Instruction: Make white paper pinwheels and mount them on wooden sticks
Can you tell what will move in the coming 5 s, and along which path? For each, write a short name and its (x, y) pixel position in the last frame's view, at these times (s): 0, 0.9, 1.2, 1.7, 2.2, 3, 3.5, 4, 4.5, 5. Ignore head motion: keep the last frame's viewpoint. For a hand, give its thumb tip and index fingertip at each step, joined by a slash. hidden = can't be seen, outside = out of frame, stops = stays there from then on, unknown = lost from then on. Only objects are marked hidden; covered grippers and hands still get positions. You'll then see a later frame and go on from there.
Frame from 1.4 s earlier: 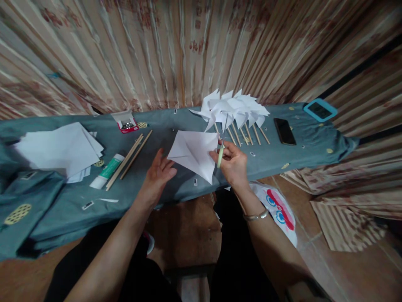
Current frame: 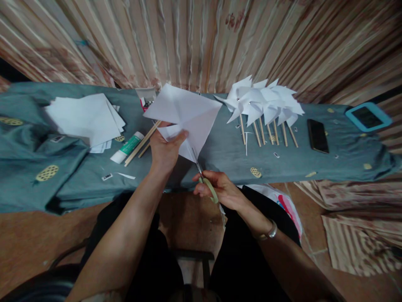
creased white paper square with slits: (183, 122) (183, 122) (182, 122) (185, 124) (186, 126) (191, 129) (191, 130) (194, 132) stops
scissors with pale green handles: (203, 179) (203, 176) (202, 175) (203, 174) (204, 174) (205, 171) (206, 170) (209, 170) stops
left hand: (190, 132)/(180, 126) (189, 133)/(181, 127) (189, 133)/(180, 126) (192, 135)/(184, 129) (193, 135)/(184, 129) (194, 139)/(188, 135) (195, 140)/(187, 135) (198, 144)/(190, 137) (200, 145)/(193, 140) (200, 145)/(193, 140)
right hand: (194, 188)/(194, 185) (193, 188)/(195, 182) (192, 190)/(196, 182) (193, 187)/(196, 181) (193, 188)/(197, 181) (196, 181)/(197, 178) (196, 181)/(200, 180) (197, 180)/(201, 180) stops

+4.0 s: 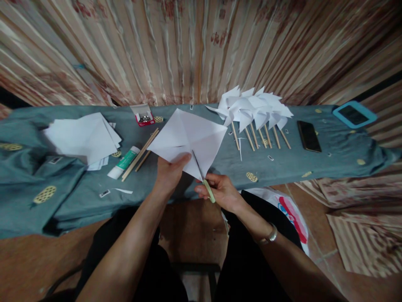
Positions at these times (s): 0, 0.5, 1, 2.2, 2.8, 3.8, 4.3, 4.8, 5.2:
creased white paper square with slits: (188, 143) (190, 145) (190, 145) (187, 158) (205, 145) (193, 145) stops
scissors with pale green handles: (204, 180) (205, 178) (205, 178) (247, 146) (240, 145) (228, 149) stops
left hand: (192, 154)/(184, 148) (194, 156)/(188, 151) (193, 156)/(187, 151) (184, 168)/(180, 157) (173, 149)/(182, 152) (178, 151)/(177, 143) (169, 149)/(172, 146) unknown
right hand: (192, 191)/(197, 189) (194, 190)/(196, 186) (193, 188)/(196, 187) (241, 149)/(232, 149) (226, 146)/(231, 144) (213, 151)/(216, 148) stops

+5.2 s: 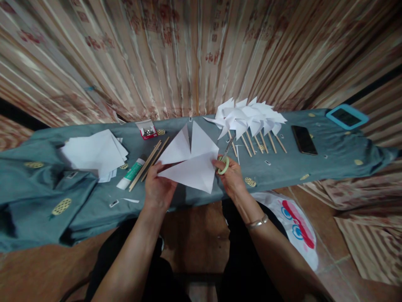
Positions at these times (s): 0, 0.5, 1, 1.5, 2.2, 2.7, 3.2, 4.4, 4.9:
creased white paper square with slits: (192, 157) (191, 154) (168, 143) (181, 146) (184, 146) (183, 146) (180, 146) (183, 148) (183, 148)
scissors with pale green handles: (224, 158) (225, 156) (205, 190) (207, 190) (207, 190) (206, 189) (205, 189) stops
left hand: (164, 161)/(167, 159) (194, 167)/(188, 159) (180, 157)/(168, 147) (189, 158)/(178, 146) (191, 160)/(182, 150) (191, 160)/(178, 146) (188, 160)/(178, 148) (192, 163)/(185, 156) (191, 163)/(185, 157)
right hand: (211, 160)/(216, 159) (212, 156)/(217, 156) (199, 197)/(197, 194) (201, 198)/(198, 197) (201, 198)/(198, 199) (201, 198)/(199, 198) (199, 199)/(198, 197) (197, 198)/(198, 194) (195, 198)/(197, 193)

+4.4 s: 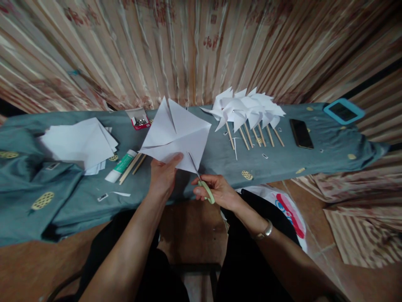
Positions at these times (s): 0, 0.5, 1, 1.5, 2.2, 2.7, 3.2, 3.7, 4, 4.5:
creased white paper square with slits: (177, 138) (177, 138) (179, 140) (182, 143) (184, 144) (184, 144) (185, 145) (184, 146) (167, 140) (193, 159)
scissors with pale green handles: (200, 180) (199, 180) (200, 180) (201, 179) (201, 178) (201, 177) (202, 177) (201, 179) (204, 189) (238, 150)
left hand: (186, 154)/(179, 147) (186, 154)/(179, 148) (187, 156)/(180, 152) (189, 159)/(182, 154) (190, 160)/(183, 156) (191, 160)/(184, 156) (192, 162)/(185, 158) (190, 161)/(182, 156) (176, 154)/(166, 142) (191, 175)/(185, 165)
right hand: (191, 192)/(193, 187) (190, 192)/(191, 187) (191, 190)/(192, 187) (190, 192)/(192, 186) (190, 189)/(194, 187) (190, 189)/(195, 187) (190, 190)/(196, 188) (189, 191)/(194, 189) (198, 204)/(201, 201) (222, 159)/(226, 149)

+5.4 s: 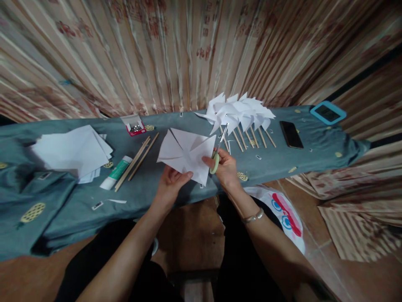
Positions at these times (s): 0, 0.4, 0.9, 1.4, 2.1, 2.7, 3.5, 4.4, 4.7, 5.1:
creased white paper square with slits: (186, 154) (169, 153) (156, 146) (164, 149) (163, 148) (165, 148) (169, 151) (171, 151) stops
scissors with pale green handles: (217, 154) (205, 164) (198, 190) (197, 189) (195, 189) (196, 188) (196, 186) stops
left hand: (192, 173)/(184, 160) (178, 165)/(170, 159) (168, 157)/(154, 148) (173, 161)/(162, 149) (172, 162)/(160, 150) (173, 163)/(165, 154) (177, 165)/(169, 157) (179, 167)/(172, 159) stops
right hand: (202, 158)/(207, 153) (191, 170)/(195, 167) (189, 203)/(193, 203) (187, 204)/(191, 201) (186, 204)/(191, 202) (186, 203)/(192, 200) (186, 201)/(191, 198) stops

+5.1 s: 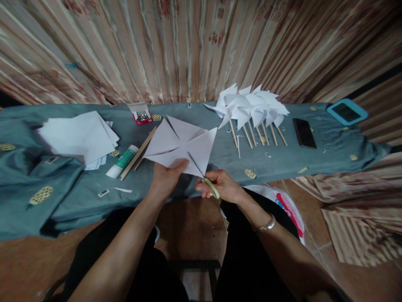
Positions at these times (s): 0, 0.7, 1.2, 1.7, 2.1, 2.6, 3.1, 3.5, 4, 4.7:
creased white paper square with slits: (182, 144) (183, 146) (184, 146) (185, 146) (181, 148) (177, 146) (192, 158) stops
scissors with pale green handles: (204, 178) (206, 178) (206, 178) (207, 179) (205, 179) (233, 160) (230, 148) (233, 147) (231, 153) (239, 158)
left hand: (189, 160)/(182, 153) (191, 162)/(184, 154) (191, 162)/(185, 154) (192, 163)/(185, 155) (190, 160)/(180, 149) (184, 158)/(172, 150) (191, 164)/(180, 146) (192, 172)/(198, 164) (195, 174)/(199, 166) (196, 175)/(198, 164)
right hand: (194, 192)/(196, 189) (194, 191)/(196, 188) (194, 191)/(195, 187) (194, 190)/(196, 188) (194, 193)/(197, 188) (232, 169)/(235, 157) (232, 155)/(236, 149) (235, 155)/(240, 149) (232, 160)/(236, 153) (204, 152)/(210, 136)

